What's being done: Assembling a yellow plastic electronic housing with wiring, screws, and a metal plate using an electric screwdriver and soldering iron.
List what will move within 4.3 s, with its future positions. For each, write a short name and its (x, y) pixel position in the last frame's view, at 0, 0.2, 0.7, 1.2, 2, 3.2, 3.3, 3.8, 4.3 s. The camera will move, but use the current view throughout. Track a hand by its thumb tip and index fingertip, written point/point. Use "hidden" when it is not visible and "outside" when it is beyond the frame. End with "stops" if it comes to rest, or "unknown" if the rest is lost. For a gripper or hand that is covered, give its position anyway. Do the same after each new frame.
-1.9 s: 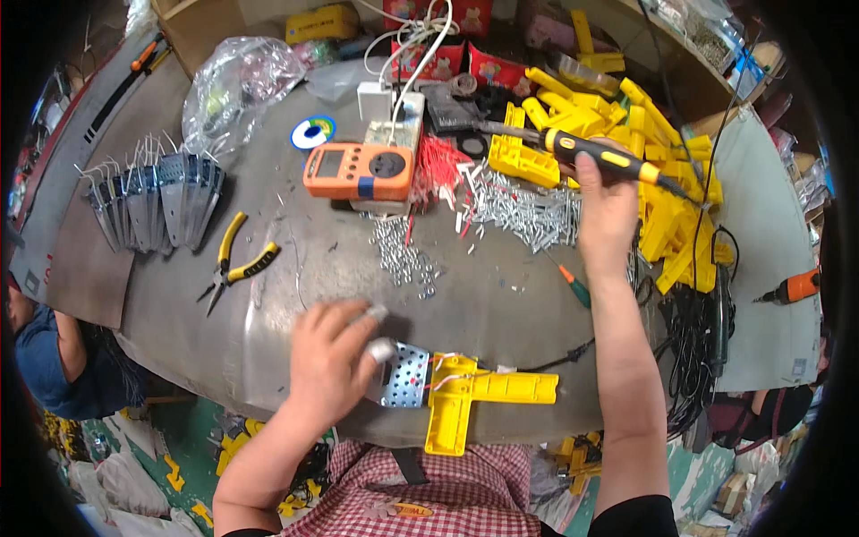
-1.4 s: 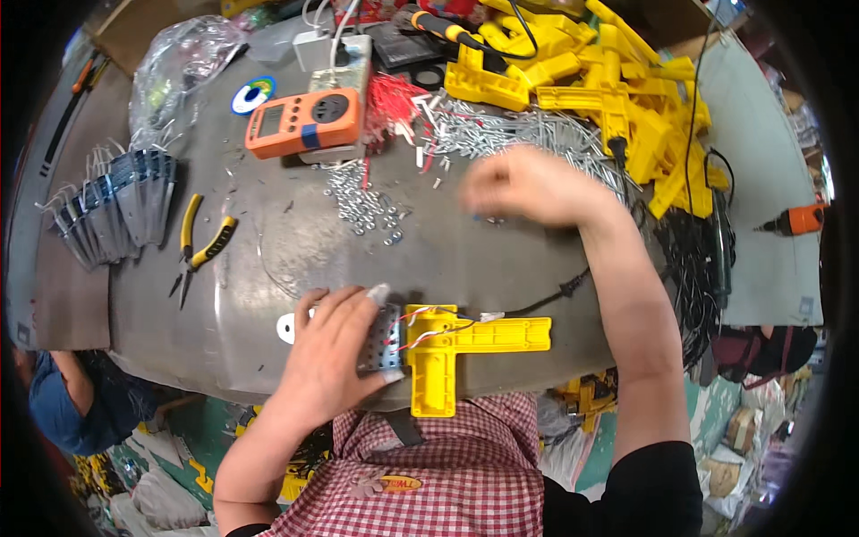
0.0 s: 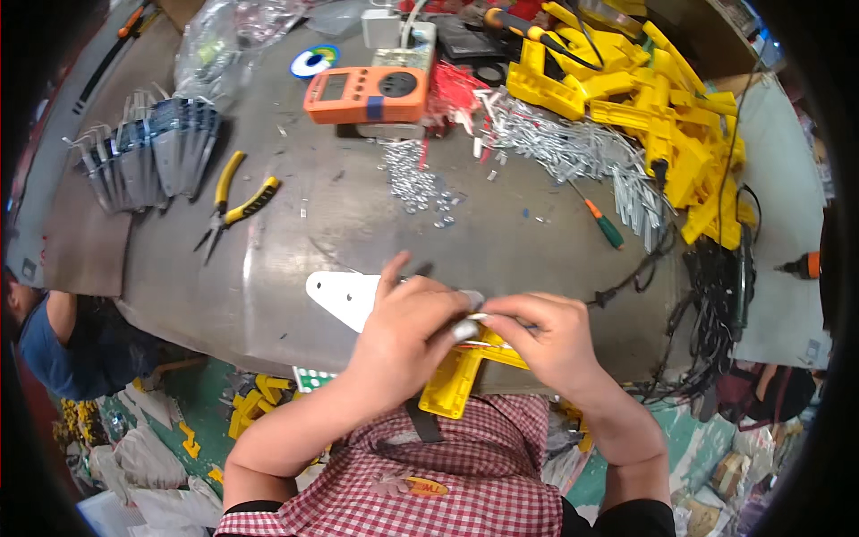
yellow housing with metal heating plate and cord: (450, 352) (472, 351) (458, 346) (466, 353) (470, 351) (475, 331) (476, 324) (473, 330) (483, 328)
left hand: (455, 330)/(465, 312) (485, 333)/(486, 307) (497, 345)/(489, 329) (503, 349)/(492, 339) (462, 351)/(464, 334) (453, 349)/(456, 340) (456, 344)/(458, 336) (450, 340)/(447, 339) (461, 325)/(482, 301)
right hand: (491, 327)/(490, 310) (525, 350)/(530, 325) (527, 324)/(523, 315) (531, 335)/(527, 326) (509, 346)/(510, 335) (512, 289)/(512, 270) (510, 287)/(513, 265) (490, 299)/(487, 288) (603, 240)/(615, 210)

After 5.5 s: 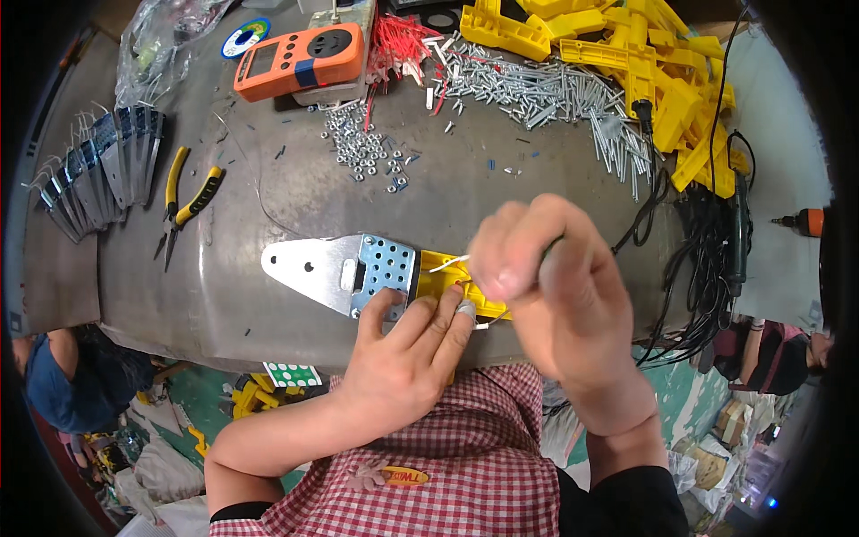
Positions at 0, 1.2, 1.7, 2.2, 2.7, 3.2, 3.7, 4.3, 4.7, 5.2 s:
yellow housing with metal heating plate and cord: (432, 279) (431, 273) (422, 275) (427, 277) (416, 268) (409, 274) (412, 280) (431, 271) stops
yellow plastic housing cover: (617, 60) (617, 60) (617, 60) (617, 60) (617, 60) (617, 60) (613, 81) (582, 132) (640, 276) (476, 297)
small green and orange screwdriver: (544, 255) (467, 109) stops
left hand: (443, 353)/(458, 308) (468, 306)/(487, 234) (446, 306)/(486, 271) (443, 304)/(466, 254) (431, 369)/(427, 339) (425, 373)/(427, 317) (430, 380)/(432, 322) (442, 375)/(439, 314) (437, 366)/(436, 318) (423, 375)/(425, 336)
right hand: (592, 254)/(512, 291) (598, 288)/(603, 257) (568, 288)/(569, 257) (483, 291)/(459, 270) (449, 298)/(428, 266) (697, 118)/(710, 109) (612, 81)/(606, 66) (616, 161)/(621, 125) (620, 269)/(607, 176) (506, 294)/(508, 240)

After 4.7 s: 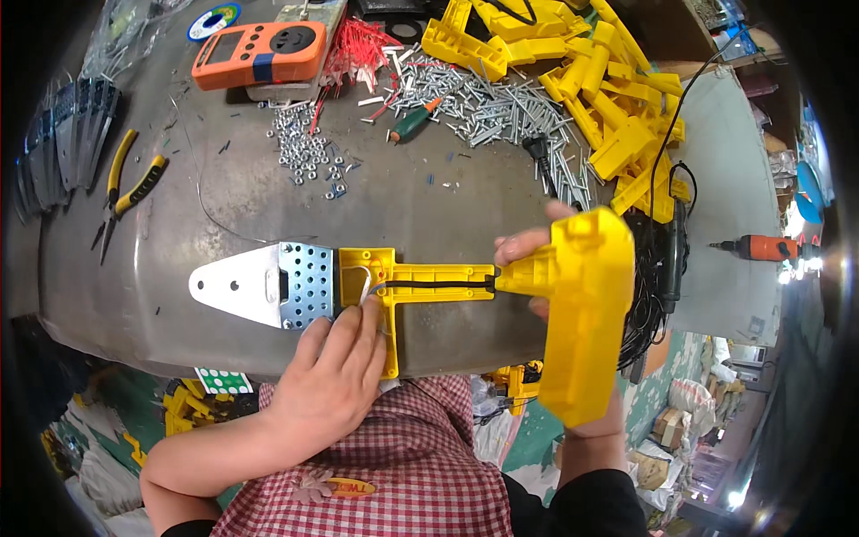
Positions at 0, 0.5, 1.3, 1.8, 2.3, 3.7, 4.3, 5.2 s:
yellow housing with metal heating plate and cord: (366, 283) (365, 283) (329, 273) (356, 289) (341, 292) (358, 281) (342, 293) (342, 289)
yellow plastic housing cover: (580, 295) (410, 309) (368, 298) (403, 304) (379, 309) (393, 297) (380, 316) (379, 306)
left hand: (370, 377)/(370, 329) (356, 386)/(358, 346) (372, 292)/(369, 211) (420, 315)/(423, 259) (360, 132)/(377, 118) (366, 409)/(387, 395) (390, 324)/(357, 201) (407, 187)/(426, 160)
right hand: (559, 287)/(551, 199) (441, 307)/(446, 254) (417, 300)/(435, 265) (467, 178)/(466, 161) (445, 176)/(444, 164) (431, 353)/(430, 334) (386, 273)/(389, 260) (501, 303)/(508, 287)

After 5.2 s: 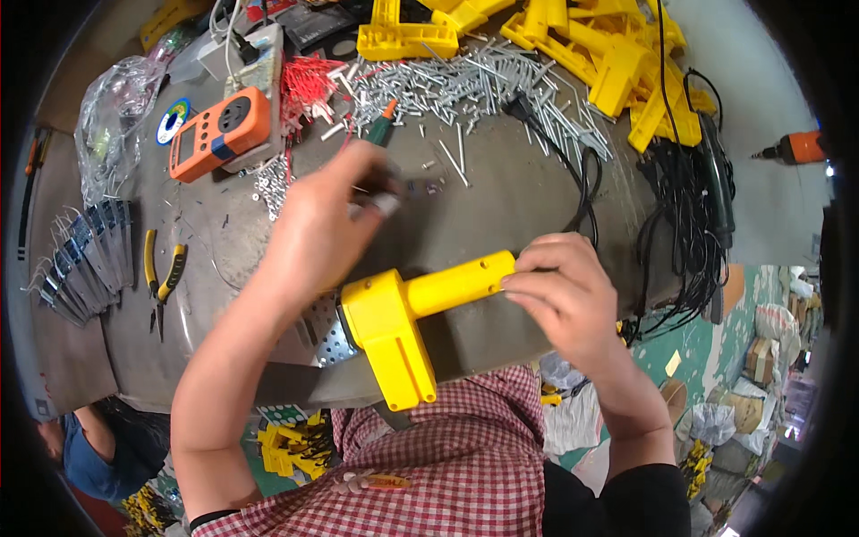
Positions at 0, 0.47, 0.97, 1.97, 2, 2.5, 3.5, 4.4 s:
yellow housing with metal heating plate and cord: (349, 320) (364, 318) (344, 319) (359, 324) (360, 324) (360, 319) (357, 319) (372, 316)
yellow plastic housing cover: (391, 325) (401, 346) (388, 325) (393, 334) (394, 336) (393, 339) (400, 329) (407, 323)
dark electric screwdriver: (717, 181) (717, 181) (717, 181) (717, 181) (717, 181) (717, 181) (696, 281) (665, 352)
left hand: (383, 206)/(388, 175) (457, 294)/(486, 259) (436, 171)/(444, 138) (398, 271)/(413, 234) (398, 274)/(421, 239) (393, 297)/(424, 265) (481, 333)/(478, 280) (484, 327)/(480, 288)
right hand: (511, 292)/(511, 275) (506, 301)/(501, 280) (487, 159)/(476, 151) (461, 348)/(459, 330) (456, 351)/(451, 330) (434, 353)/(431, 339) (675, 302)/(689, 151) (589, 384)/(646, 209)

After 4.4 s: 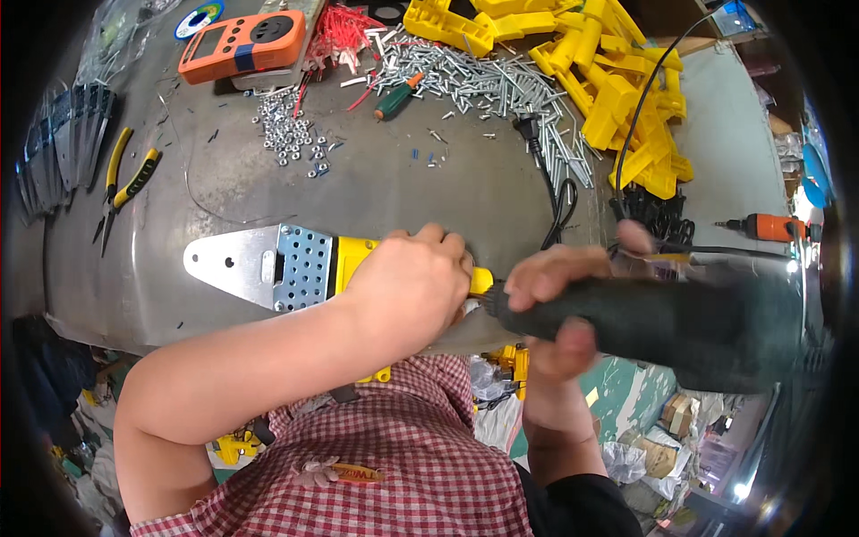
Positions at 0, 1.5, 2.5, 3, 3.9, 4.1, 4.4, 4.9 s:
yellow housing with metal heating plate and cord: (338, 271) (381, 245) (384, 251) (369, 252) (368, 302) (372, 305) (373, 297) (374, 306)
yellow plastic housing cover: (369, 289) (428, 264) (434, 270) (420, 265) (412, 341) (412, 342) (413, 332) (405, 324)
dark electric screwdriver: (651, 322) (573, 425) (483, 476) (479, 478) (535, 251) (551, 298) (612, 326) (590, 281)
left hand: (449, 306)/(454, 268) (424, 296)/(436, 200) (390, 278)/(445, 235) (374, 273)/(423, 221) (374, 339)/(423, 312) (371, 340)/(422, 313) (376, 338)/(418, 313) (352, 339)/(361, 247)
right hand: (591, 341)/(640, 218) (510, 471)/(529, 313) (457, 505)/(458, 374) (441, 484)/(487, 334) (463, 375)/(442, 170) (415, 361)/(436, 179) (617, 428)/(616, 149) (646, 265)/(625, 236)

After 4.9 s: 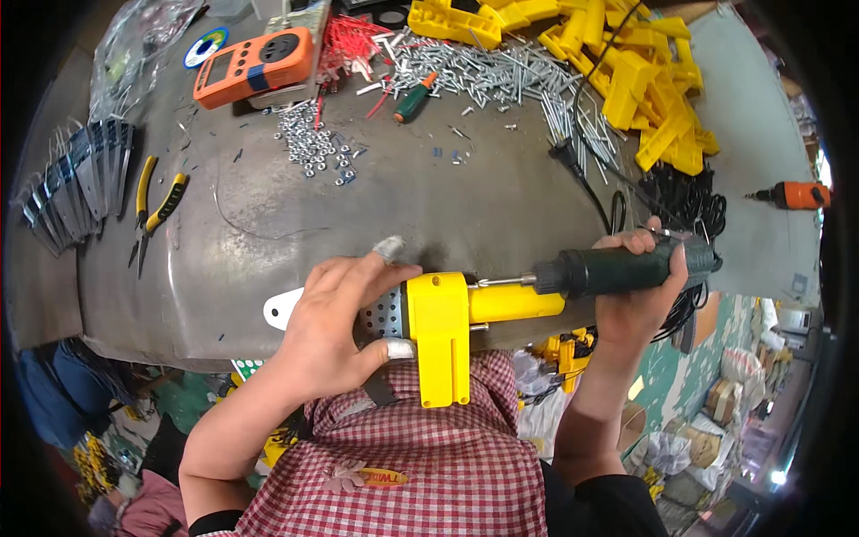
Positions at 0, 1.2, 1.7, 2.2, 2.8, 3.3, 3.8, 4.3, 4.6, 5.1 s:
yellow housing with metal heating plate and cord: (409, 309) (413, 305) (406, 312) (401, 313) (405, 304) (407, 303) (394, 299) stops
yellow plastic housing cover: (442, 325) (446, 323) (439, 327) (435, 328) (438, 317) (441, 317) (428, 315) stops
dark electric screwdriver: (624, 268) (603, 258) (600, 268) (595, 271) (601, 260) (613, 267) (603, 297) (596, 297) stops
left hand: (389, 342)/(390, 252) (401, 332)/(386, 234) (327, 208)/(334, 195) (360, 308)/(354, 301) (367, 306)/(368, 289) (374, 309)/(374, 285) (378, 333)/(371, 258) (346, 190)/(357, 170) (347, 196)/(351, 185) (360, 337)/(352, 333)
right hand: (680, 248)/(656, 219) (657, 239)/(633, 212) (660, 247)/(634, 215) (660, 251)/(635, 221) (661, 240)/(640, 211) (680, 252)/(657, 217) (668, 286)/(649, 244) (664, 284)/(642, 242) stops

